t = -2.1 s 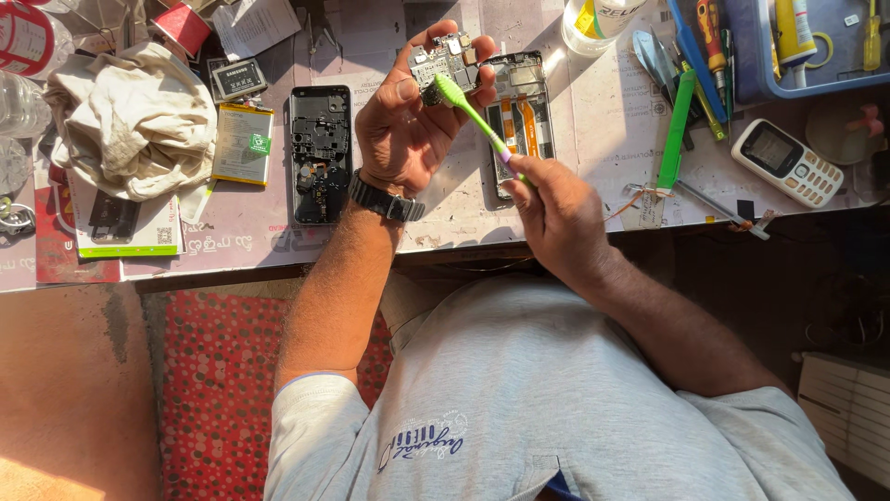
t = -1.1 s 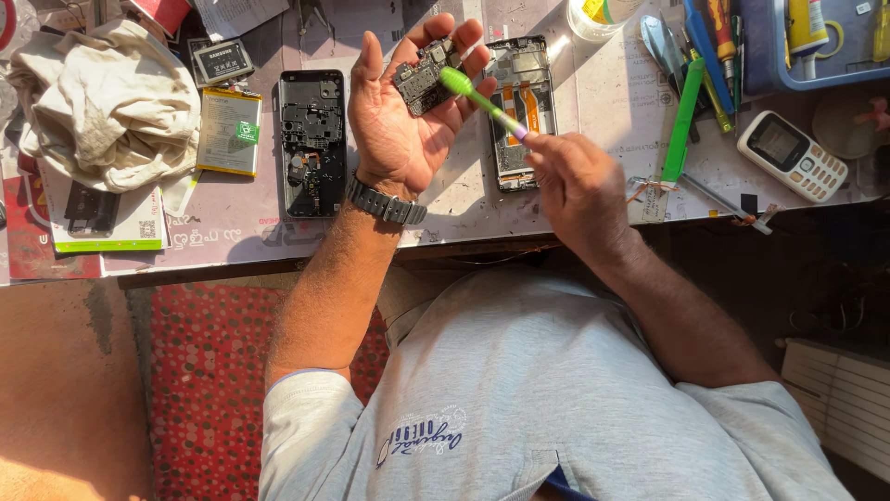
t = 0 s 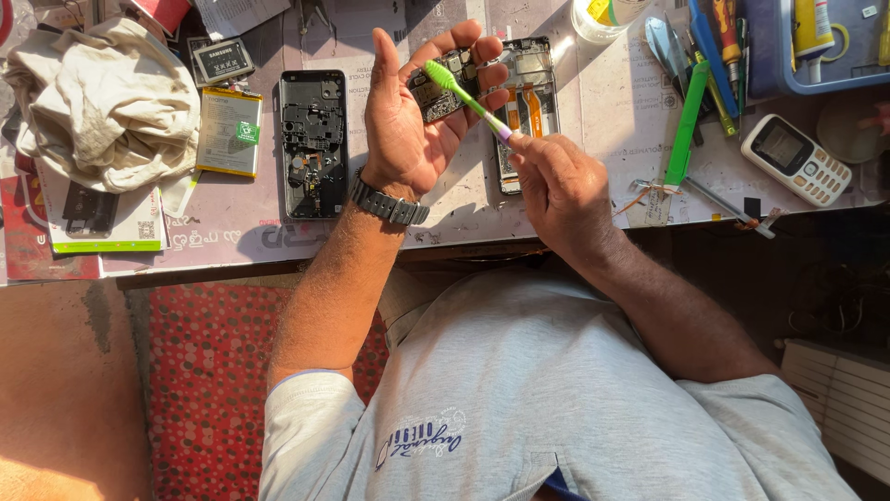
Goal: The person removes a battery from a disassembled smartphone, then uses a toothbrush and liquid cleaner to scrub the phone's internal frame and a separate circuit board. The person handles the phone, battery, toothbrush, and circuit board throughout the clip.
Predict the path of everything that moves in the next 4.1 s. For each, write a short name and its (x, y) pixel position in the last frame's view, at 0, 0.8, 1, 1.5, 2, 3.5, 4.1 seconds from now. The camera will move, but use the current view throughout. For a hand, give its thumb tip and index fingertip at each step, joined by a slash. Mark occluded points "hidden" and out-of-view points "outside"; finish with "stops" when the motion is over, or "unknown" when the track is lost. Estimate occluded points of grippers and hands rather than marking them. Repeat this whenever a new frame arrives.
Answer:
green and purple toothbrush: (485, 114) (513, 90) (511, 88) (464, 162) (466, 156) (477, 103) (477, 104)
small black circuit board: (445, 86) (440, 83) (438, 85) (429, 85) (428, 83) (425, 88) (426, 92)
left hand: (369, 40)/(473, 31) (355, 39)/(466, 25) (354, 41)/(466, 26) (344, 51)/(448, 43) (343, 52)/(449, 40) (339, 44)/(452, 28) (343, 46)/(452, 30)
right hand: (515, 154)/(517, 138) (536, 138)/(537, 122) (533, 137)/(536, 121) (499, 190)/(500, 175) (501, 185)/(503, 171) (504, 151)/(507, 134) (508, 148)/(509, 132)

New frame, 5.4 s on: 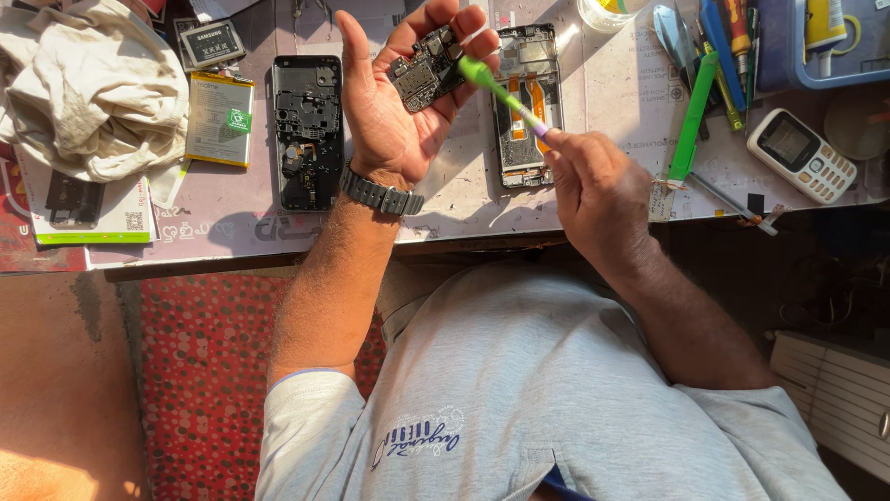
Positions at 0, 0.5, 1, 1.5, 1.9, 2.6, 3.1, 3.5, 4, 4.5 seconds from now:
green and purple toothbrush: (519, 107) (494, 118) (493, 93) (543, 61) (458, 45) outside (487, 93) (501, 81) (492, 96) (485, 106)
left hand: (331, 25)/(450, 11) (325, 29)/(440, 8) (326, 26)/(445, 12) (316, 38)/(436, 5) (326, 35)/(433, 14) (335, 14)/outside (326, 16)/outside (324, 8)/outside (326, 6)/outside (335, 17)/outside
right hand: (540, 158)/(543, 142) (527, 161)/(530, 147) (515, 148)/(520, 135) (536, 108)/(547, 83) (431, 71)/outside (508, 12)/outside (522, 140)/(520, 107) (522, 136)/(523, 101) (519, 150)/(521, 114) (522, 135)/(521, 111)

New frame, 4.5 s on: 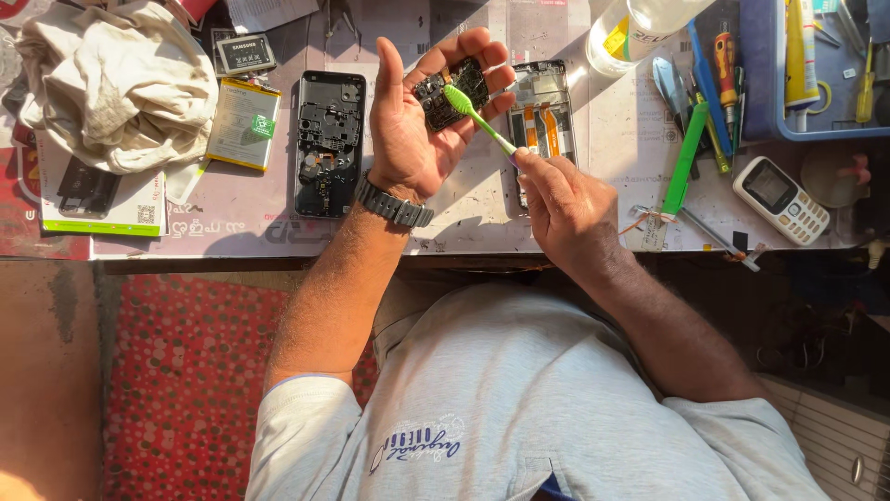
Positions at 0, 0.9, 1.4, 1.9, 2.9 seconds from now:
green and purple toothbrush: (496, 136) (483, 125) (487, 127) (485, 125) (520, 115)
right hand: (528, 165)/(529, 143) (508, 170)/(510, 145) (514, 166)/(517, 142) (517, 163)/(520, 138) (537, 159)/(543, 139)

